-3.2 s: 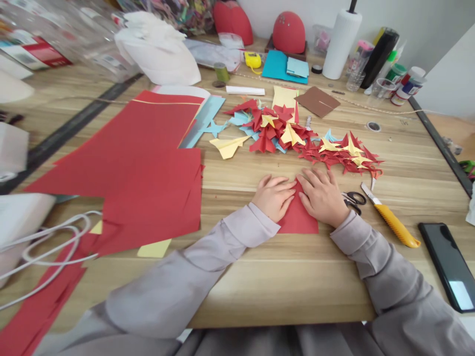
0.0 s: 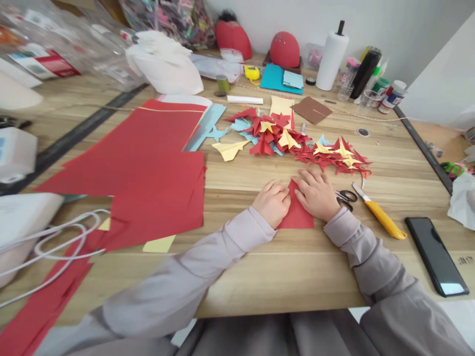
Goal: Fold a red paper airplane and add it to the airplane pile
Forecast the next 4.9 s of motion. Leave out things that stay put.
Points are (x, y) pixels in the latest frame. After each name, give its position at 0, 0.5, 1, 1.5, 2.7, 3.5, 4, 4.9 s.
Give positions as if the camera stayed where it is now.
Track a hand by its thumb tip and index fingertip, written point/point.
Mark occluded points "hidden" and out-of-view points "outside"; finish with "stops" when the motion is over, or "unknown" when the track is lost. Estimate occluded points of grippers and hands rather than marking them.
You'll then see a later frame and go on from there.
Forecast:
small folded red paper: (296, 211) (294, 209) (292, 210) (295, 213) (293, 209) (292, 209) (288, 217) (287, 214)
left hand: (289, 199)/(293, 199) (278, 226)/(280, 225) (287, 191)/(291, 188) (294, 190)/(293, 189) (271, 231)/(275, 229) (303, 196)/(291, 192) (307, 199)/(287, 202) (307, 194)/(288, 197)
right hand: (296, 190)/(293, 178) (296, 191)/(293, 178) (296, 191)/(292, 178) (297, 191)/(293, 178) (296, 190)/(293, 178) (299, 183)/(301, 173) (304, 177)/(307, 187) (320, 188)/(316, 183)

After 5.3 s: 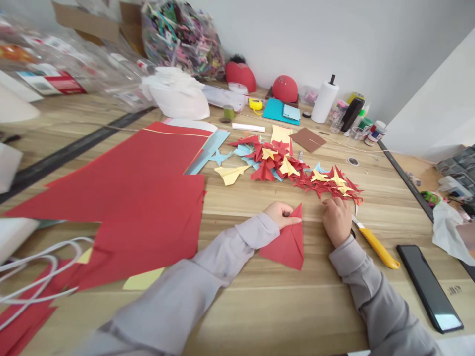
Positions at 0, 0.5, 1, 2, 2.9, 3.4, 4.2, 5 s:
small folded red paper: (287, 242) (291, 239) (290, 251) (287, 250) (296, 231) (292, 228) (291, 233) (283, 205)
black-handled scissors: (352, 232) (343, 227) stops
left hand: (307, 220)/(287, 222) (305, 218)/(288, 224) (305, 227)/(285, 231) (298, 217)/(292, 225) (271, 220)/(268, 226) (299, 209)/(293, 208) (298, 199)/(291, 203) (277, 174)/(273, 182)
right hand: (331, 207)/(322, 204) (293, 205)/(297, 211) (292, 209)/(302, 219) (295, 207)/(302, 216) (313, 193)/(319, 206) (302, 206)/(303, 208) (296, 217)/(301, 220) (305, 205)/(300, 201)

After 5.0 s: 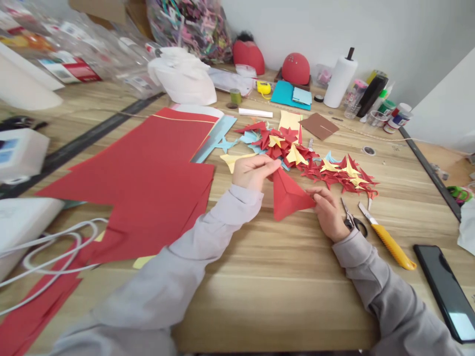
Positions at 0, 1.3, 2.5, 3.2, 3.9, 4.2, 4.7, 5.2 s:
small folded red paper: (289, 196) (302, 203) (300, 198) stops
left hand: (282, 162)/(278, 170) (293, 213)/(293, 213) (291, 205)/(290, 208) stops
right hand: (313, 197)/(308, 192) (311, 219)/(304, 216) (307, 205)/(309, 208) (306, 203)/(311, 209) stops

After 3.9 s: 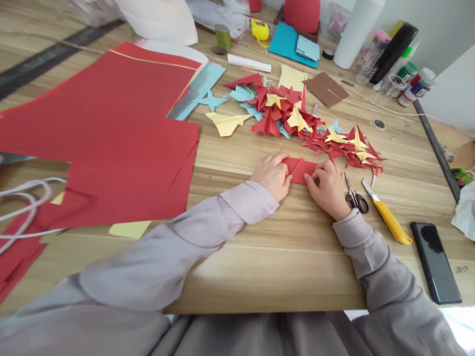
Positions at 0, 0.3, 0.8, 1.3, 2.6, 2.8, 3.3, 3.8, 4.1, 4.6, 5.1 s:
left hand: (290, 175)/(287, 179) (289, 176)/(287, 179) (289, 177)/(287, 181) (288, 178)/(287, 180) (291, 180)/(302, 168) stops
right hand: (306, 176)/(313, 185) (305, 176)/(313, 185) (306, 177)/(313, 186) (305, 177)/(313, 187) (305, 178)/(310, 179) (304, 179)/(298, 179) (309, 188)/(300, 191) (316, 190)/(307, 192) (323, 187)/(311, 182) (315, 182)/(313, 187) (308, 177)/(313, 185)

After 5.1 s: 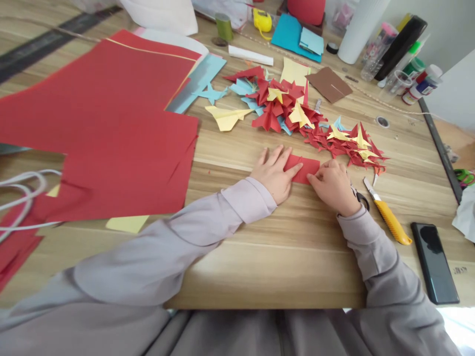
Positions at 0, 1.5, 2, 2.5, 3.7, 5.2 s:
left hand: (292, 179)/(301, 165) (291, 181)/(302, 164) (292, 180)/(302, 164) (285, 177)/(299, 166) (301, 181)/(295, 185) (300, 181)/(298, 183)
right hand: (309, 175)/(314, 183) (315, 182)/(321, 185) (302, 185)/(294, 182) (304, 187)/(294, 182) (305, 183)/(297, 183) (305, 184)/(299, 184)

